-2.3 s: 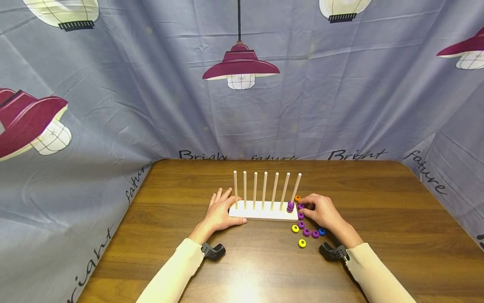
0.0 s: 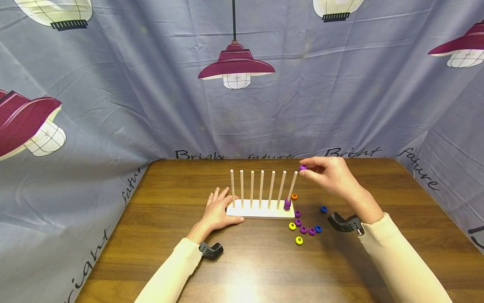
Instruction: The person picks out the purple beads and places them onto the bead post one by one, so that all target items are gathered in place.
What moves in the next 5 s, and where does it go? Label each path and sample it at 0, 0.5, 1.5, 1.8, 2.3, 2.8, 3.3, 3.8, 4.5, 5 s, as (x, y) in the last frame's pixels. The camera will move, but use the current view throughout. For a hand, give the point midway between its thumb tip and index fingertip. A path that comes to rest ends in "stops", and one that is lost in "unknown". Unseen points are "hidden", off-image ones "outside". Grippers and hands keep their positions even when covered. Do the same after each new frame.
purple bead: (302, 167) (297, 167) (296, 170) (296, 173) (295, 173) (294, 177) (288, 199) stops
right hand: (305, 169) (300, 168) (299, 172) (299, 174) (299, 175) (298, 177) (300, 178) (303, 183) (305, 202) (304, 209)

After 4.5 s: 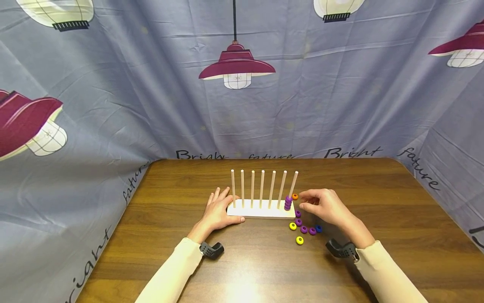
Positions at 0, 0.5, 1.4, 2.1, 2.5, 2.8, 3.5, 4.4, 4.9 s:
purple bead: (298, 214) (298, 214) (298, 214) (297, 213) (297, 212) (297, 210) (298, 208) (299, 206) (301, 192)
right hand: (306, 202) (304, 209) (303, 213) (302, 215) (301, 214) (302, 212) (302, 210) (304, 207) (305, 195)

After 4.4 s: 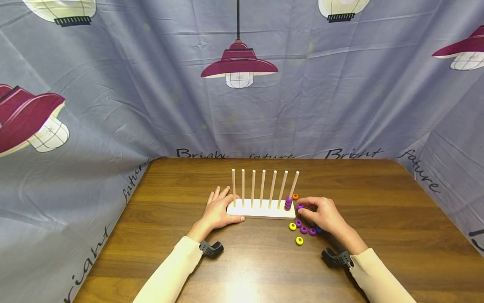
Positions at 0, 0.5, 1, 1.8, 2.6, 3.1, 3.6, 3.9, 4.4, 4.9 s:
purple bead: (299, 206) (302, 193) (305, 175) (300, 167) (298, 171) (297, 173) (297, 173) (297, 174) (290, 195) (290, 195)
right hand: (304, 208) (306, 195) (308, 177) (304, 169) (301, 174) (301, 176) (301, 176) (301, 176) stops

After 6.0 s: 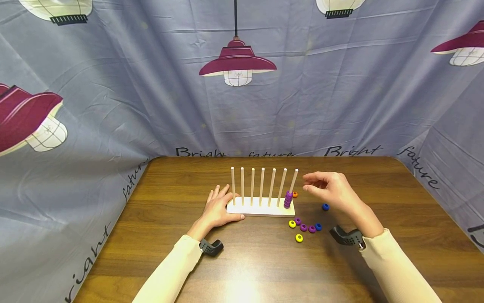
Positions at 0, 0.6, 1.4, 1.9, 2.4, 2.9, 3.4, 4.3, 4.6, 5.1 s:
right hand: (310, 185) (311, 203) (315, 222) (315, 228) (314, 228) (313, 228) (313, 227) stops

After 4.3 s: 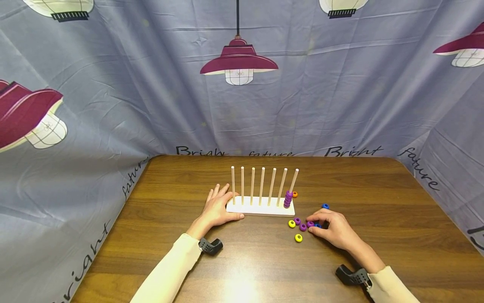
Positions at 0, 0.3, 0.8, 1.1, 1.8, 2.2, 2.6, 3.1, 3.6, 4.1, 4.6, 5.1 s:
purple bead: (310, 224) (310, 223) (311, 221) (311, 219) (311, 211) (311, 199) (309, 185) (307, 174) (303, 165) (298, 165) (297, 167) (297, 169)
right hand: (312, 226) (312, 225) (314, 224) (315, 222) (315, 212) (315, 201) (313, 188) (311, 176) (306, 167) (302, 166) (301, 169) (301, 171)

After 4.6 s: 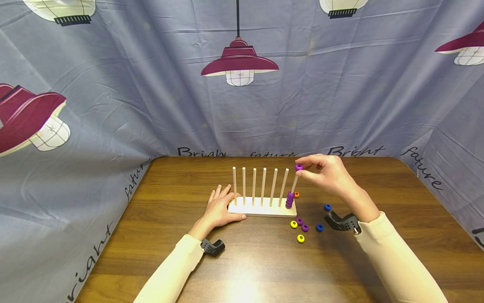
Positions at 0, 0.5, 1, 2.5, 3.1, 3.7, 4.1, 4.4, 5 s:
purple bead: (299, 167) (299, 169) (299, 171) (292, 191) stops
right hand: (303, 169) (303, 171) (302, 172) (305, 175) (309, 183) (311, 200) (311, 211) (310, 218) (309, 225)

